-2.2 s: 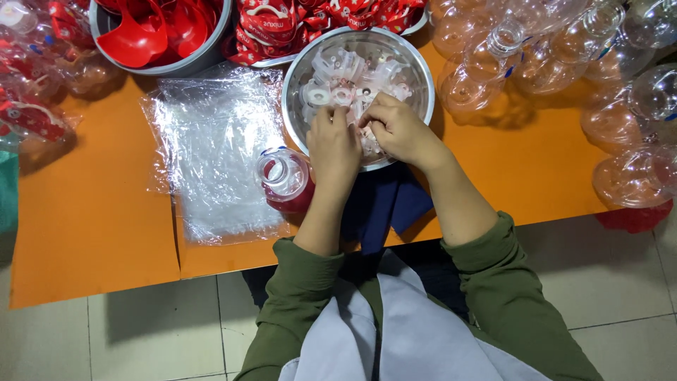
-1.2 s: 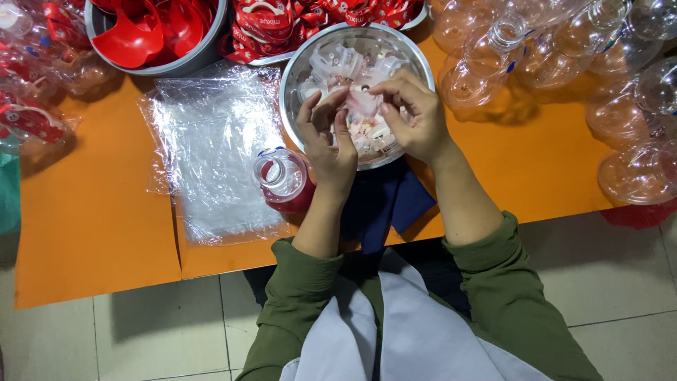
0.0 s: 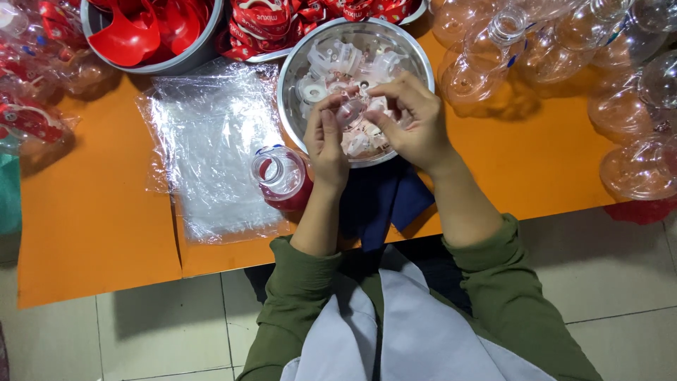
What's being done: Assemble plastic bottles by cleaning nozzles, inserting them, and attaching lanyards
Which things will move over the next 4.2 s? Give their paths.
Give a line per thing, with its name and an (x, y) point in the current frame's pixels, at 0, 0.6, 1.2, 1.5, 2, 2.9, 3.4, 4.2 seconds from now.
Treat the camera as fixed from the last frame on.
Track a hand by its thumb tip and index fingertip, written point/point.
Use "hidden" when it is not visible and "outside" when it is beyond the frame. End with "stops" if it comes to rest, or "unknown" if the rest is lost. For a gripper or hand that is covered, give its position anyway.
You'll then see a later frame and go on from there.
translucent plastic nozzle cap: (350, 108) (338, 112) (359, 118) (352, 116) (355, 121) (352, 122) (358, 122) (347, 115)
navy blue cloth: (383, 202) (370, 200) (367, 148) (359, 145) (372, 144) (364, 148) (387, 127) (389, 129)
left hand: (327, 110)/(345, 93) (310, 108)/(330, 96) (341, 115)/(362, 108) (332, 112)/(354, 106) (334, 122)/(355, 114) (335, 120)/(357, 111) (349, 130)/(361, 113) (341, 131)/(345, 106)
right hand: (364, 109)/(368, 92) (365, 207)/(378, 183) (378, 140)/(380, 129) (356, 143)/(346, 147) (375, 124)/(377, 132) (356, 145)/(352, 142) (366, 138)/(358, 140) (359, 141)/(355, 128)

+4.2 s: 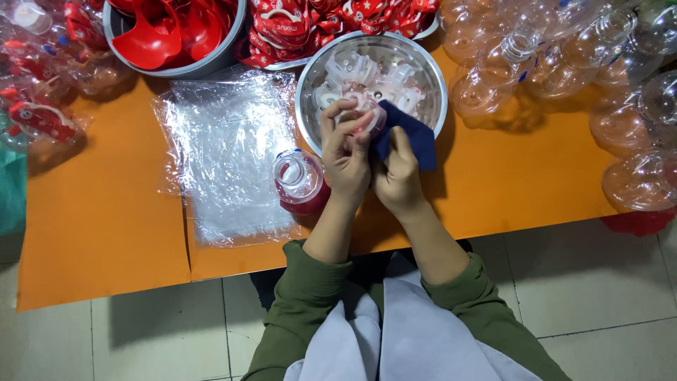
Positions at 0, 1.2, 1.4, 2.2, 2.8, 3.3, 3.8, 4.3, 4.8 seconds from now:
translucent plastic nozzle cap: (371, 121) (373, 132) (372, 136) (365, 143) (357, 147) (351, 150) (362, 130) (362, 118) (358, 118)
navy blue cloth: (406, 135) (391, 171) (395, 167) (395, 159) (392, 167) (381, 228) (392, 219) stops
left hand: (366, 135)/(369, 112) (366, 146)/(355, 94) (382, 150)/(362, 98) (345, 134)/(361, 109) (360, 137)/(376, 122) (334, 135)/(354, 133) (348, 121)/(358, 122) (338, 114)/(352, 121) (336, 115)/(351, 116)
right hand: (376, 147)/(372, 134) (394, 153)/(383, 145) (397, 151)/(385, 148) (387, 162)/(371, 162) (386, 159)/(377, 148) (368, 206)/(364, 190) (382, 196)/(374, 184) (407, 138)/(386, 123) (373, 119)/(368, 107)

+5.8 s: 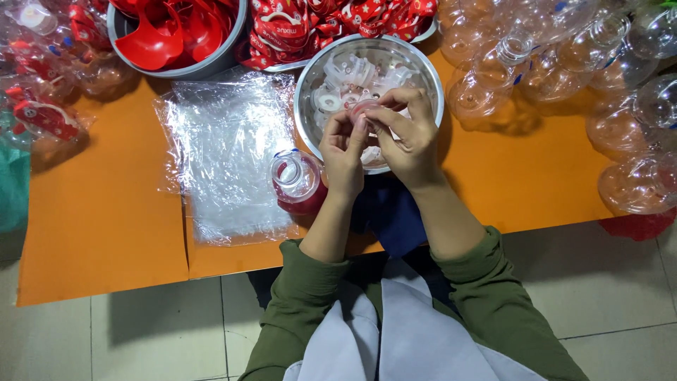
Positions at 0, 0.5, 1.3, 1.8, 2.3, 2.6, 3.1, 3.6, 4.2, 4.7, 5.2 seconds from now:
left hand: (361, 118)/(360, 115) (353, 122)/(353, 118) (356, 118)/(354, 116) (355, 118)/(352, 114) (351, 118)/(353, 119) (356, 119)/(360, 117) (362, 120)/(363, 106) (364, 118)/(366, 111) (359, 119)/(374, 109) (372, 119)/(368, 105) (368, 118)/(362, 104)
right hand: (364, 112)/(366, 112) (361, 114)/(362, 117) (364, 125)/(362, 122) (363, 126)/(361, 124) (368, 123)/(378, 89) (366, 129)/(370, 114) (375, 117)/(380, 112) (372, 121)/(379, 116) (381, 109)/(387, 107) (378, 110)/(392, 86) (373, 115)/(377, 111)

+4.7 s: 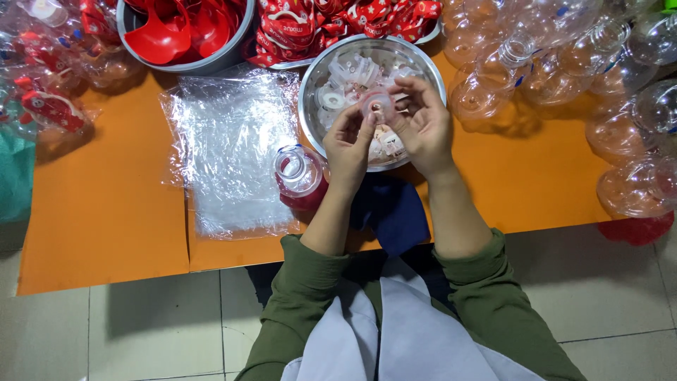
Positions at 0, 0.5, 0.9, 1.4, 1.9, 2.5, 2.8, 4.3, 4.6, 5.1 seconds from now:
translucent plastic nozzle cap: (377, 106) (373, 105) (375, 107) (375, 110) (380, 114) (373, 113) (378, 116) (363, 150) (329, 168) (286, 164)
left hand: (374, 116)/(370, 103) (370, 116)/(364, 102) (375, 118)/(367, 106) (374, 119)/(369, 111) (379, 122)/(376, 116) (371, 118)/(372, 112) (371, 117)/(374, 114) (372, 173)/(373, 151) (307, 198)/(278, 191) (307, 168)/(279, 151)
right hand: (380, 107)/(395, 84) (375, 112)/(379, 108) (379, 109)/(383, 110) (379, 111)/(383, 112) (384, 114)/(404, 93) (381, 119)/(399, 78) (371, 138)/(369, 92) (344, 167)/(360, 128) (314, 180)/(312, 149) (275, 177)/(271, 150)

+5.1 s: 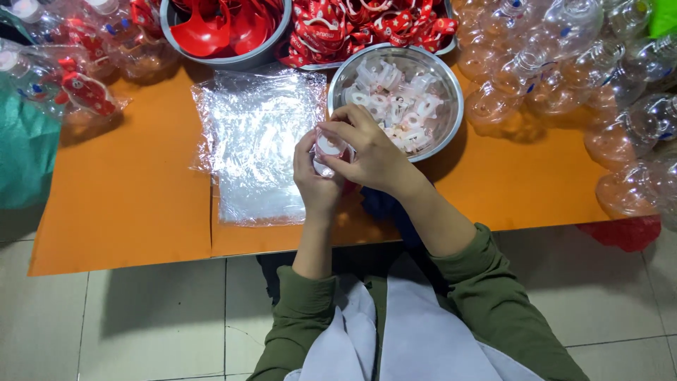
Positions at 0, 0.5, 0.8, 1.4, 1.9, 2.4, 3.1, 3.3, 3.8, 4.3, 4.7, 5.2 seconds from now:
translucent plastic nozzle cap: (331, 142) (330, 145) (329, 145) (331, 146) (339, 137) (421, 92) (413, 104) (409, 106) (403, 101) (407, 109) hidden hidden
left hand: (344, 151)/(320, 134) (349, 151)/(321, 133) (350, 151)/(321, 134) (353, 154)/(314, 136) (347, 150)/(320, 137) (318, 179)/(295, 139) (415, 106)/(402, 90) (408, 110)/(401, 100) (400, 102)/(393, 86) (407, 108)/(400, 96) (430, 143)/(423, 133) (419, 138)/(415, 138)
right hand: (319, 154)/(319, 128) (314, 162)/(323, 120) (327, 164)/(331, 105) (321, 163)/(339, 110) (324, 153)/(336, 114) (433, 84)/(421, 79) (415, 111)/(422, 99) (413, 110)/(421, 95) (420, 97)/(414, 86) (414, 105)/(416, 100) (435, 86)/(439, 82) (435, 85)/(438, 83)

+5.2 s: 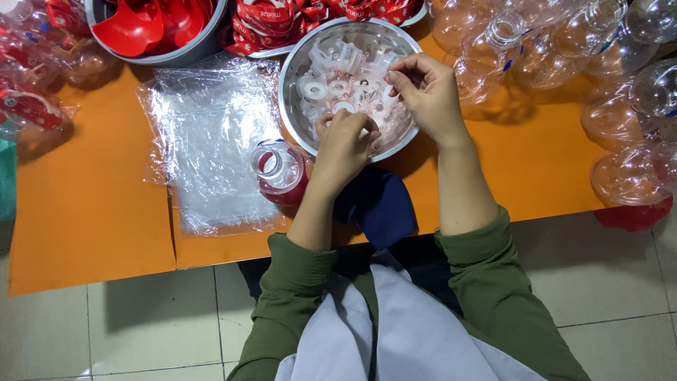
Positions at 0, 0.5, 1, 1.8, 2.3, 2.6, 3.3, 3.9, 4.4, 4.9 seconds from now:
left hand: (378, 135)/(372, 135) (380, 140)/(375, 127) (378, 142)/(368, 129) (353, 112)/(346, 101) (348, 124)/(343, 119) (355, 113)/(347, 108) (342, 108)/(339, 111) (340, 109)/(336, 115) (377, 124)/(353, 90) (351, 110)/(328, 93)
right hand: (387, 75)/(390, 72) (385, 76)/(389, 73) (401, 83)/(383, 87) (405, 71)/(399, 59) (375, 116)/(382, 91) (361, 109)/(364, 103) (373, 114)/(375, 109) (382, 103)/(380, 88) (370, 111)/(364, 91) (377, 108)/(400, 101)

